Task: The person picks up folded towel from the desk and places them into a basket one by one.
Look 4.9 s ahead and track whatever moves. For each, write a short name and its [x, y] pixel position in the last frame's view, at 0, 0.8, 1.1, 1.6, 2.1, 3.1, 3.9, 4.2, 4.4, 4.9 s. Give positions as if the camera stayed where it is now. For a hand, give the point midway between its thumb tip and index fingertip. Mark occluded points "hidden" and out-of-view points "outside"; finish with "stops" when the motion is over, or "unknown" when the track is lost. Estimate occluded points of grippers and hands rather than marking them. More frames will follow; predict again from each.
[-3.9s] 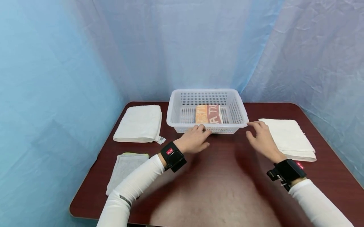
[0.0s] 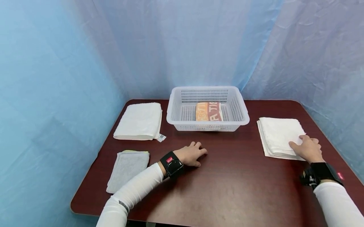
folded white towel: [282, 137] [281, 141] [280, 143] [279, 147] [275, 152] [260, 156] [251, 157] [248, 157] [246, 157] [241, 157]
right hand: [297, 141] [297, 144] [297, 146] [295, 149] [290, 152] [276, 157] [266, 157] [263, 157] [261, 156] [259, 154]

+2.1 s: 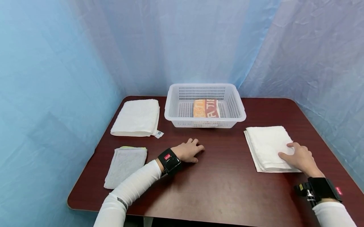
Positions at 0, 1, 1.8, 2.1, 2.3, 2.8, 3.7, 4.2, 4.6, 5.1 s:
folded white towel: [271, 148] [257, 152] [248, 153] [245, 153] [243, 153] [238, 153] [233, 153] [230, 153] stops
left hand: [202, 155] [202, 155] [202, 155] [202, 154] [202, 151] [203, 150] [203, 150] [206, 146] [209, 147] [211, 145]
right hand: [284, 149] [271, 153] [261, 154] [258, 153] [257, 152] [255, 151] [249, 152] [247, 149] [246, 151] [246, 152]

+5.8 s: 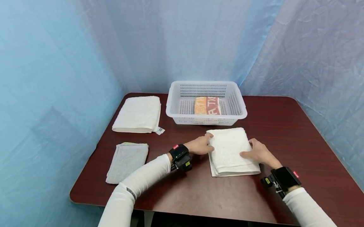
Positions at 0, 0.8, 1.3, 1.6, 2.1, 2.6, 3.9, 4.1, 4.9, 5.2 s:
folded white towel: [230, 151] [231, 151] [231, 151] [231, 151] [232, 151] [231, 151] [228, 152] [228, 151] [225, 150] [222, 145]

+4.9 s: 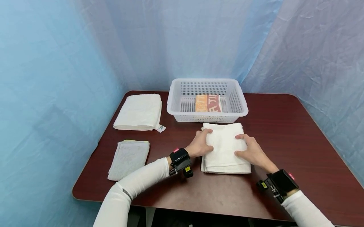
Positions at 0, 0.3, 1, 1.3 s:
folded white towel: [225, 148] [223, 143] [221, 135] [221, 126]
left hand: [212, 139] [210, 134] [207, 124] [207, 116]
right hand: [237, 144] [237, 140] [235, 131] [236, 123]

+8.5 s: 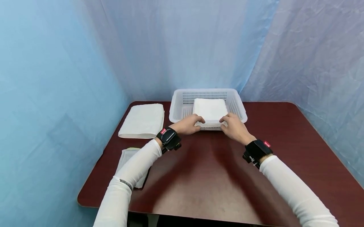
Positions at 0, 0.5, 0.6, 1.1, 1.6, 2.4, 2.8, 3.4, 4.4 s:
folded gray towel with yellow-green trim: [131, 164] [131, 164] [131, 164] [131, 164] [131, 164] [131, 164] [131, 164] [136, 164] [139, 165]
left hand: [204, 124] [192, 132] [189, 134] [173, 140] [156, 140] [146, 144] [140, 146] [138, 148] [141, 149]

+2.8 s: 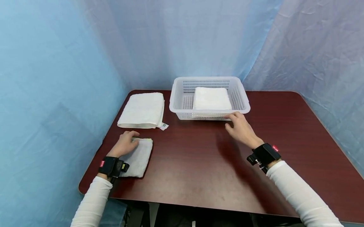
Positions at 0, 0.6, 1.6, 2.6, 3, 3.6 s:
folded gray towel with yellow-green trim: [135, 157] [136, 157] [138, 158] [139, 160] [139, 160] [143, 157]
left hand: [139, 137] [137, 140] [140, 140] [138, 147] [139, 148] [143, 145]

